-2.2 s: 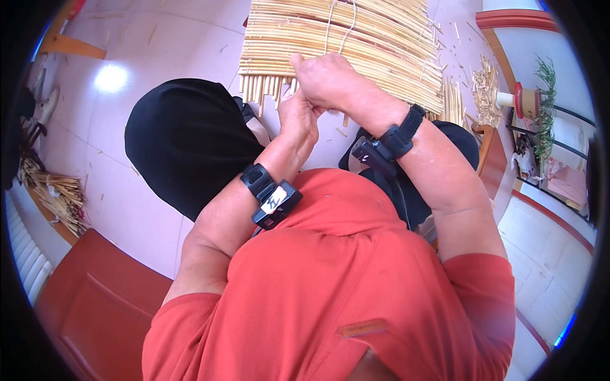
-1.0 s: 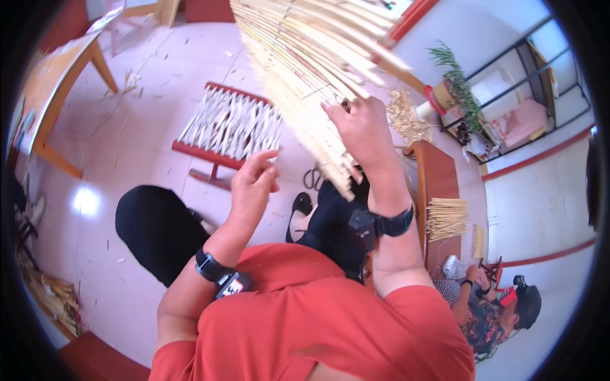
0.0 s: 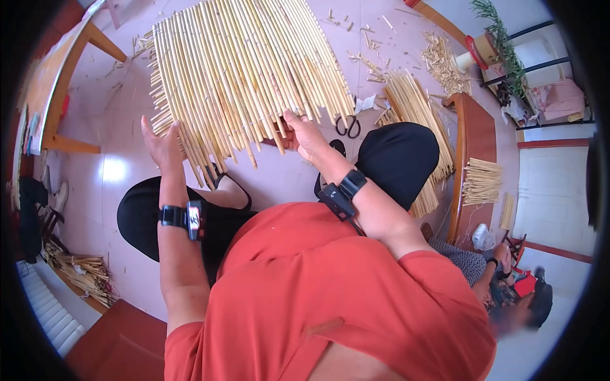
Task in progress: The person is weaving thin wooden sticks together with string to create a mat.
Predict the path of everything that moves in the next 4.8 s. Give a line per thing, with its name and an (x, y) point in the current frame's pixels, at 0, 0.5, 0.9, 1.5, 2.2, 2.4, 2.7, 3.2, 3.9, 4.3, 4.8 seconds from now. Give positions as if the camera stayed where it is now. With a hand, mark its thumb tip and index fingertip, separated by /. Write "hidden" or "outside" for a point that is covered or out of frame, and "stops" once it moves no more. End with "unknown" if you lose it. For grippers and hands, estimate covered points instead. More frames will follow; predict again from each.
woven stick mat: (243, 76) (244, 70) (243, 89) (239, 94) (246, 92) (241, 93) (237, 97) stops
white string with needle: hidden hidden hidden (245, 139) (224, 132) (220, 118) (223, 109) (258, 106) (243, 112) (249, 113) (252, 119)
left hand: (174, 121)/(145, 119) (243, 110)/(245, 112) (271, 146)/(266, 142) (241, 143)/(247, 141) (236, 141)/(239, 139) (234, 138)/(238, 134) (229, 134)/(235, 137) (227, 135)/(234, 136) (233, 134)/(238, 139) (234, 134)/(238, 138) (230, 138)/(236, 136)
right hand: (288, 109)/(279, 115) (339, 95)/(342, 87) (315, 136)/(320, 125) (252, 137)/(249, 131) (219, 130)/(221, 129) (214, 100)/(216, 106) (225, 83)/(218, 86) (274, 86)/(271, 73) (237, 136)/(243, 139) (248, 108)/(262, 106) (248, 110)/(261, 101)

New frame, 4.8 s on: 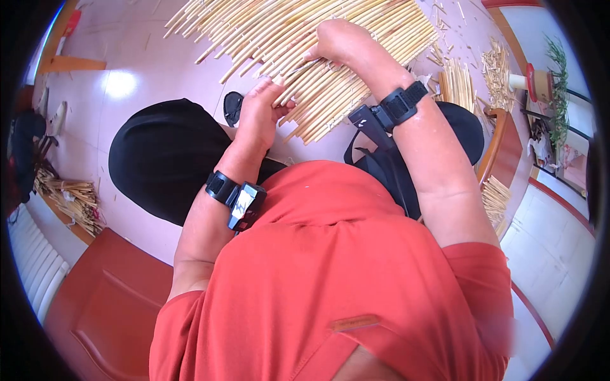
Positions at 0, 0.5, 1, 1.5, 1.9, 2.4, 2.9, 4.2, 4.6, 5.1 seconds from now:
woven stick mat: (300, 36) (300, 34) (311, 28) (310, 27) (318, 27) (339, 21) (341, 22) (357, 44) (357, 44) (314, 41)
white string with needle: (310, 63) (306, 69) (321, 58) (322, 54) (393, 73) (465, 143) (448, 157) (425, 144) (457, 89) (335, 40)
left hand: (277, 80)/(284, 79) (282, 85)/(287, 88) (282, 82)/(287, 84) (284, 83)/(288, 86) (285, 82)/(289, 84) (278, 79)/(281, 78) (271, 80)/(254, 70) (321, 86)/(324, 95) (280, 1)/outside (291, 87)/(300, 90)
right hand: (308, 51)/(326, 45) (315, 65)/(338, 69) (332, 59)/(342, 63) (333, 28)/(344, 29) (503, 82)/(501, 83) (530, 183)/(528, 185) (511, 204)/(509, 204) (479, 178)/(478, 178) (518, 151)/(517, 154) (381, 64)/(378, 66)

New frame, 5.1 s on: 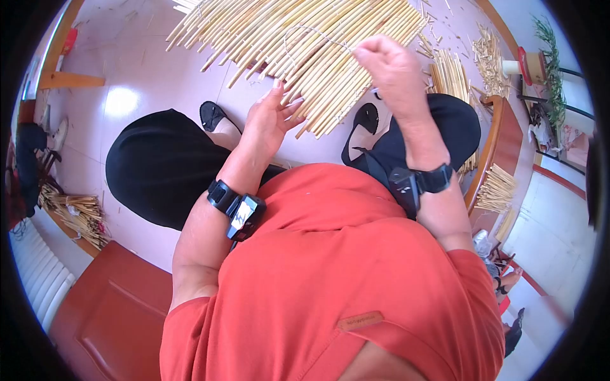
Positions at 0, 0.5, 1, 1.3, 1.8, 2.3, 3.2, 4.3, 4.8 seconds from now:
woven stick mat: (300, 40) (300, 34) (347, 88) (333, 94) (354, 115) (343, 114) (335, 105) (335, 119) (374, 113)
white string with needle: (315, 31) (310, 23) (396, 140) (435, 133) (420, 122) (419, 140) (333, 110) (342, 113) (381, 140)
left hand: (281, 84)/(291, 87) (290, 79)/(295, 74) (293, 74)/(286, 64) (315, 73)/(306, 63) (322, 83)/(319, 63) (283, 103)/(278, 80) (287, 90)/(290, 80) (315, 131)/(312, 100) (344, 163)/(357, 126)
right hand: (360, 49)/(359, 52) (326, 71)/(329, 75) (463, 95)/(454, 96) (526, 155)/(522, 152) (509, 173)/(507, 173) (433, 133)/(422, 132) (344, 118)/(332, 101) (353, 118)/(341, 105) (390, 146)/(378, 141)

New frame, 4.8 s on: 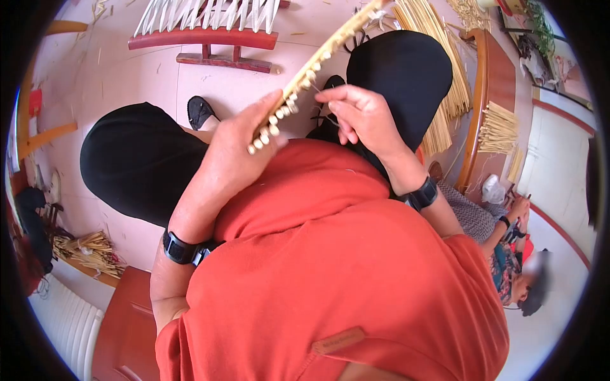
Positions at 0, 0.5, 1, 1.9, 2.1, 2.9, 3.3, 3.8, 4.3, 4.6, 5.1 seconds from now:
woven stick mat: (310, 71) (282, 50) (298, 68) (304, 75) (307, 73) (300, 72) (300, 70) (295, 71) (296, 70) (299, 70) (326, 64)
white string with needle: (320, 100) (284, 74) (279, 63) (285, 61) (287, 58) (283, 59) (296, 63) (284, 59) (283, 57) (284, 57) (320, 69)
left hand: (276, 140)/(279, 93) (223, 119)/(233, 76) (253, 91)/(235, 64) (241, 74)/(234, 60) (266, 54)/(246, 56) (268, 47)/(251, 51) (257, 43)/(250, 52) (253, 48)/(242, 55) (256, 48)/(247, 51) (261, 50)/(255, 49) (312, 97)/(277, 63)
right hand: (333, 104)/(318, 101) (296, 73)/(282, 71) (292, 62)/(281, 60) (301, 61)/(288, 57) (302, 57)/(289, 56) (296, 59)/(288, 58) (310, 71)/(304, 68) (300, 66)/(290, 62) (300, 64)/(291, 59) (300, 61)/(290, 57) (337, 70)/(326, 68)

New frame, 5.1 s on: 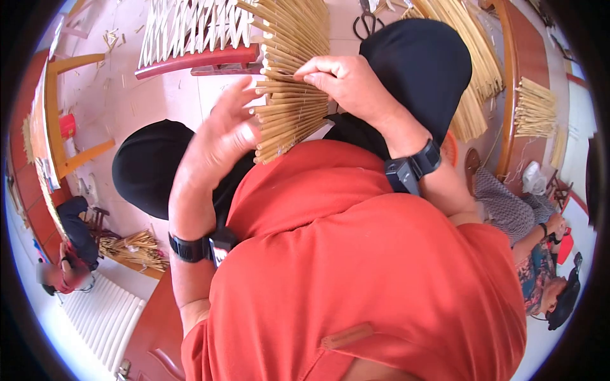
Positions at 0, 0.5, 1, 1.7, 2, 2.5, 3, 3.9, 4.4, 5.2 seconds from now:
woven stick mat: (291, 71) (275, 51) (281, 60) (266, 46) (263, 41) (261, 42) (273, 40) (261, 80) (264, 63) (252, 39)
white string with needle: (291, 76) (283, 79) (311, 89) (308, 81) (303, 79) (300, 79) (312, 78) (303, 116) (295, 93) (302, 73)
left hand: (259, 119)/(247, 81) (245, 135)/(243, 94) (284, 165)/(265, 91) (260, 135)/(254, 67) (246, 134)/(251, 68) (244, 126)/(249, 69) (254, 127)/(265, 68) (251, 208)/(238, 119) (242, 108)/(253, 83) (254, 110)/(240, 60)
right hand: (307, 74)/(299, 73) (300, 78)/(290, 78) (318, 89)/(308, 86) (305, 68)/(296, 67) (300, 68)/(293, 67) (294, 68)/(289, 67) (315, 68)/(304, 66) (303, 102)/(293, 98) (298, 92)/(287, 88) (298, 57)/(290, 55)

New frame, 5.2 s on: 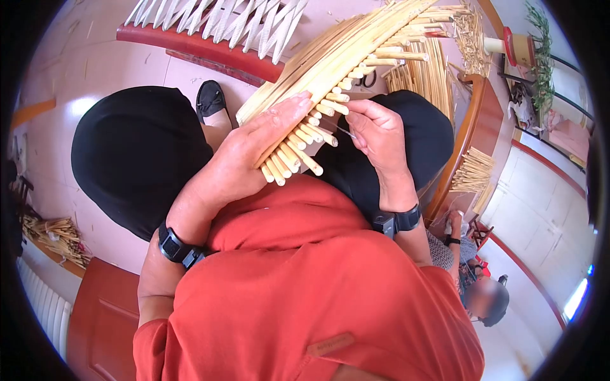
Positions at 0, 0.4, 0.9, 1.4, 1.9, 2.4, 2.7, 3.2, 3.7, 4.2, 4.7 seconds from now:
woven stick mat: (329, 81) (325, 69) (329, 67) (340, 70) (344, 68) (351, 70) (349, 72) (348, 63) stops
white string with needle: (345, 131) (342, 125) (342, 124) (356, 140) (352, 133) (356, 135) (355, 134) (350, 123) stops
left hand: (289, 153)/(312, 102) (291, 151)/(310, 93) (286, 146)/(314, 92) (304, 164)/(332, 111) (304, 160)/(332, 104) (312, 161)/(341, 106) (311, 162)/(339, 104) (305, 148)/(332, 91) unknown
right hand: (348, 114)/(338, 107) (344, 108)/(334, 104) (344, 110)/(336, 104) (353, 126)/(346, 120) (350, 121)/(344, 112) (356, 120)/(346, 114) (353, 120)/(345, 113) (353, 111)/(344, 101) stops

